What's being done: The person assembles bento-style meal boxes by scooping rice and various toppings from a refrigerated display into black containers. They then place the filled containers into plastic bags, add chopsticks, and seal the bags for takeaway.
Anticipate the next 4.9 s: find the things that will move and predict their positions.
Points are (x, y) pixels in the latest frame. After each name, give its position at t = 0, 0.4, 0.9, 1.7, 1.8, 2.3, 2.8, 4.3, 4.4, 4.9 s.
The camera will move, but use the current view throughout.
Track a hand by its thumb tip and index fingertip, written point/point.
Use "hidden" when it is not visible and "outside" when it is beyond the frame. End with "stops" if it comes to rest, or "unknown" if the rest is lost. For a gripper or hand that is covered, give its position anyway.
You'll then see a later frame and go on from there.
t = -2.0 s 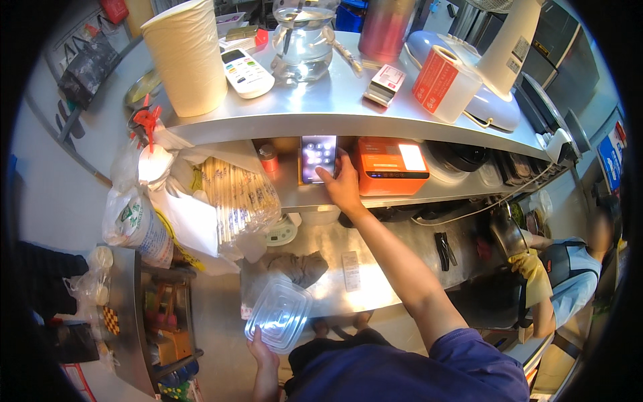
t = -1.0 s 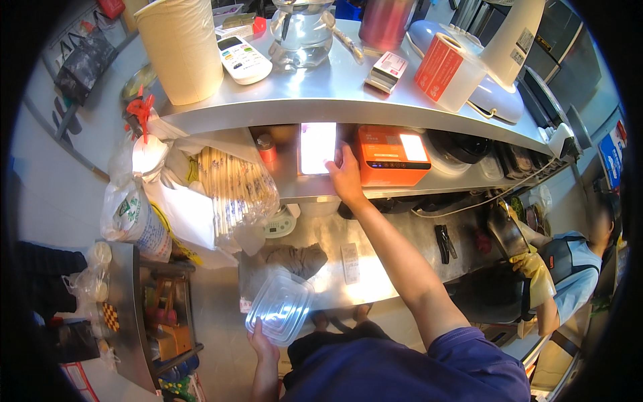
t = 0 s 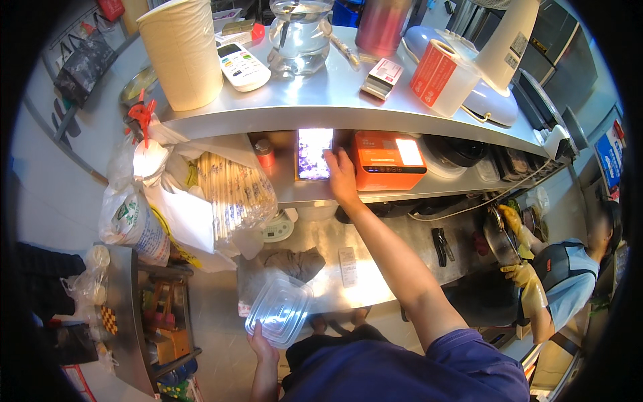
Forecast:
clear plastic lid: (278, 311) (277, 311) (366, 294) (497, 228) (497, 228) (492, 227) (494, 229) (395, 263) stops
black takeaway container of food: hidden hidden (494, 221) (494, 221) (494, 221) (490, 228) (493, 230) (396, 264) stops
left hand: (256, 321)/(257, 315) (255, 321)/(256, 314) (340, 315)/(351, 301) (491, 211)/(490, 211) (492, 208)/(491, 207) (480, 206)/(480, 205) (484, 211)/(481, 211) (277, 302)/(252, 290) (215, 296)/(178, 298) (179, 298)/(173, 295)
right hand: (327, 152)/(330, 150) (330, 155)/(337, 149) (397, 278)/(385, 279) (502, 252)/(500, 253) (502, 247)/(500, 248) (500, 242)/(498, 243) (504, 243)/(500, 244) (306, 217)/(324, 181) (294, 180)/(325, 149) (290, 177)/(319, 152)

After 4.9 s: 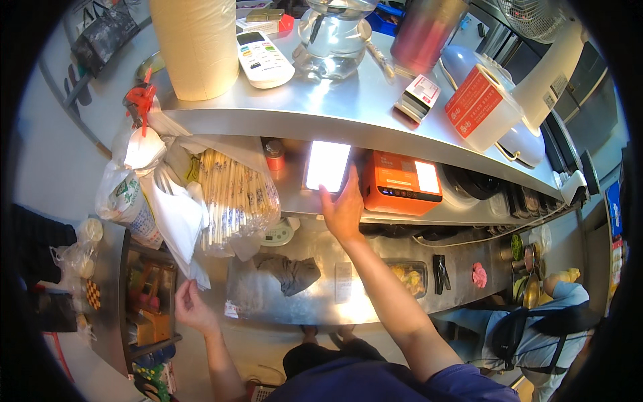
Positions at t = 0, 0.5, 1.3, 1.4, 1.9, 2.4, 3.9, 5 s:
white plastic bag with yellow logo: (184, 233) (170, 251) (239, 358) (251, 357) (277, 286) (283, 310) (290, 305) (271, 325)
left hand: (192, 284)/(186, 280) (170, 312)/(162, 310) (240, 367)/(239, 371) (257, 359)/(253, 363) (296, 334)/(284, 336) (259, 340)/(264, 337) (276, 310)/(275, 309) (256, 329)/(253, 326)
right hand: (323, 187)/(353, 167) (304, 258)/(308, 237) (310, 215)/(323, 195) (269, 292)/(275, 284) (303, 292)/(297, 283) (305, 286)/(299, 289) (284, 304)/(285, 299) (321, 125)/(348, 116)

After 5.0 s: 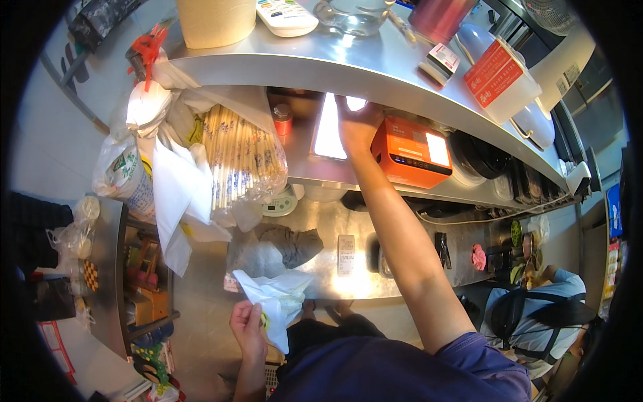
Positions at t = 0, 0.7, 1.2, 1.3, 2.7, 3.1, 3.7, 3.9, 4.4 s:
white plastic bag with yellow logo: (273, 301) (272, 298) (276, 269) (276, 267) (278, 307) (272, 286) (285, 293) (281, 292) (297, 263)
left hand: (257, 306)/(254, 303) (262, 298)/(258, 297) (274, 299)/(273, 295) (273, 299)/(273, 297) (243, 322)/(239, 306) (231, 306)/(241, 293) (251, 320)/(248, 302) (247, 320)/(244, 302) (284, 313)/(273, 299)
right hand: (334, 87)/(363, 81) (269, 296)/(271, 293) (280, 297)/(283, 293) (281, 297)/(284, 294) (353, 114)/(363, 107) (320, 213)/(337, 191) (351, 115)/(359, 111) (350, 127)/(362, 118) (313, 276)/(311, 269)

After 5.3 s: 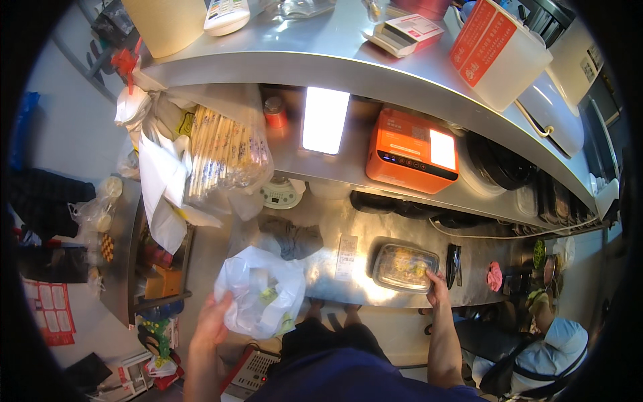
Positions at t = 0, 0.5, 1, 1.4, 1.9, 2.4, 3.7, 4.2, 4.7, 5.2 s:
clear plastic lid: (406, 267) (407, 294) (304, 288) (280, 306) (391, 275) (412, 264) stops
black takeaway container of food: (406, 268) (407, 296) (305, 289) (282, 307) (391, 275) (405, 264) stops
white plastic bag with yellow logo: (259, 291) (292, 284) (321, 332) (325, 266) (399, 272) (420, 267) (423, 267) (418, 266) (425, 269) (428, 261)
paper receipt: (346, 257) (346, 257) (346, 257) (346, 257) (346, 257) hidden hidden (346, 252) (451, 327) (421, 302)
left hand: (238, 293)/(243, 284) (274, 280)/(286, 282) (269, 300)/(286, 291) (255, 313)/(257, 285) (384, 272)/(371, 249) (379, 254)/(381, 249) (367, 251)/(361, 240) (351, 255)/(343, 248) (414, 339)/(430, 312) (420, 268)/(419, 264)
right hand: (428, 271)/(429, 268) (438, 303)/(436, 286) (333, 311)/(328, 291) (350, 266)/(346, 266) (418, 277)/(414, 286) (471, 262)/(467, 270) (480, 269)/(474, 272) (468, 265)/(471, 260) (450, 321)/(449, 315) (415, 294)/(415, 291)

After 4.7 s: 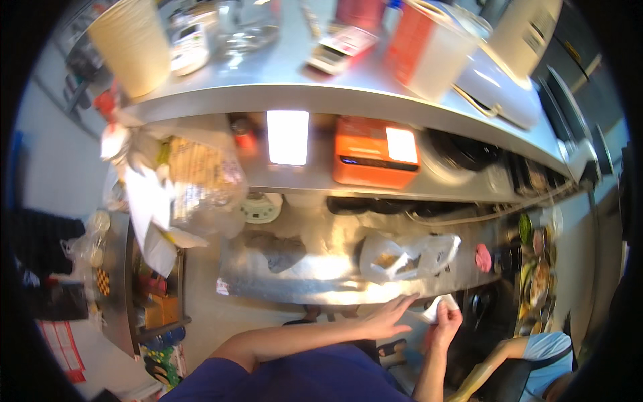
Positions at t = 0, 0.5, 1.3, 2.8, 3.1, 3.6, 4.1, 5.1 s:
white plastic bag with yellow logo: (404, 257) (407, 249) (403, 249) (414, 249) (416, 253) (379, 282) (357, 276) (362, 266)
paper receipt: (440, 308) (412, 290) (415, 262) (435, 270) (435, 270) hidden hidden hidden
black plier stapler: (438, 249) (438, 249) (454, 245) (464, 246) (431, 250) (432, 253) stops
left hand: (407, 325)/(418, 297) (401, 258)/(400, 254) (389, 262)/(390, 250) (377, 245)/(379, 246) (378, 253)/(376, 234) (343, 275)/(338, 250) (335, 282)/(339, 261) (316, 262)/(323, 243)
right hand: (439, 302)/(438, 296) (401, 282)/(401, 280) (454, 263)/(456, 250) (456, 263)/(467, 253) (424, 263)/(441, 254) (208, 190)/(195, 189) (191, 180)/(187, 178) (407, 249)/(406, 238)

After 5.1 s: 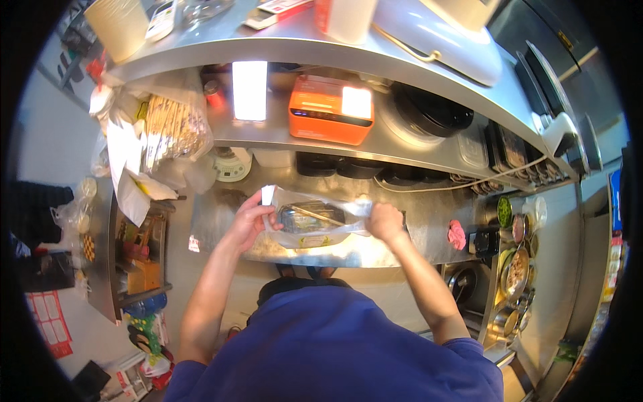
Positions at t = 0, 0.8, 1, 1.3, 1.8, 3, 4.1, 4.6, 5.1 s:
white plastic bag with yellow logo: (315, 219) (323, 235) (314, 230) (316, 226) (314, 227) (401, 328) hidden hidden hidden
left hand: (270, 209)/(281, 194) (334, 240)/(338, 219) (309, 219)/(307, 213) (291, 223)/(290, 222) (319, 218)/(320, 210) (386, 272)/(386, 284) outside outside outside
right hand: (370, 215)/(370, 204) (321, 223)/(323, 224) (347, 218)/(350, 216) (356, 214)/(357, 213) (321, 204)/(317, 204) (420, 349)/(418, 346) unknown

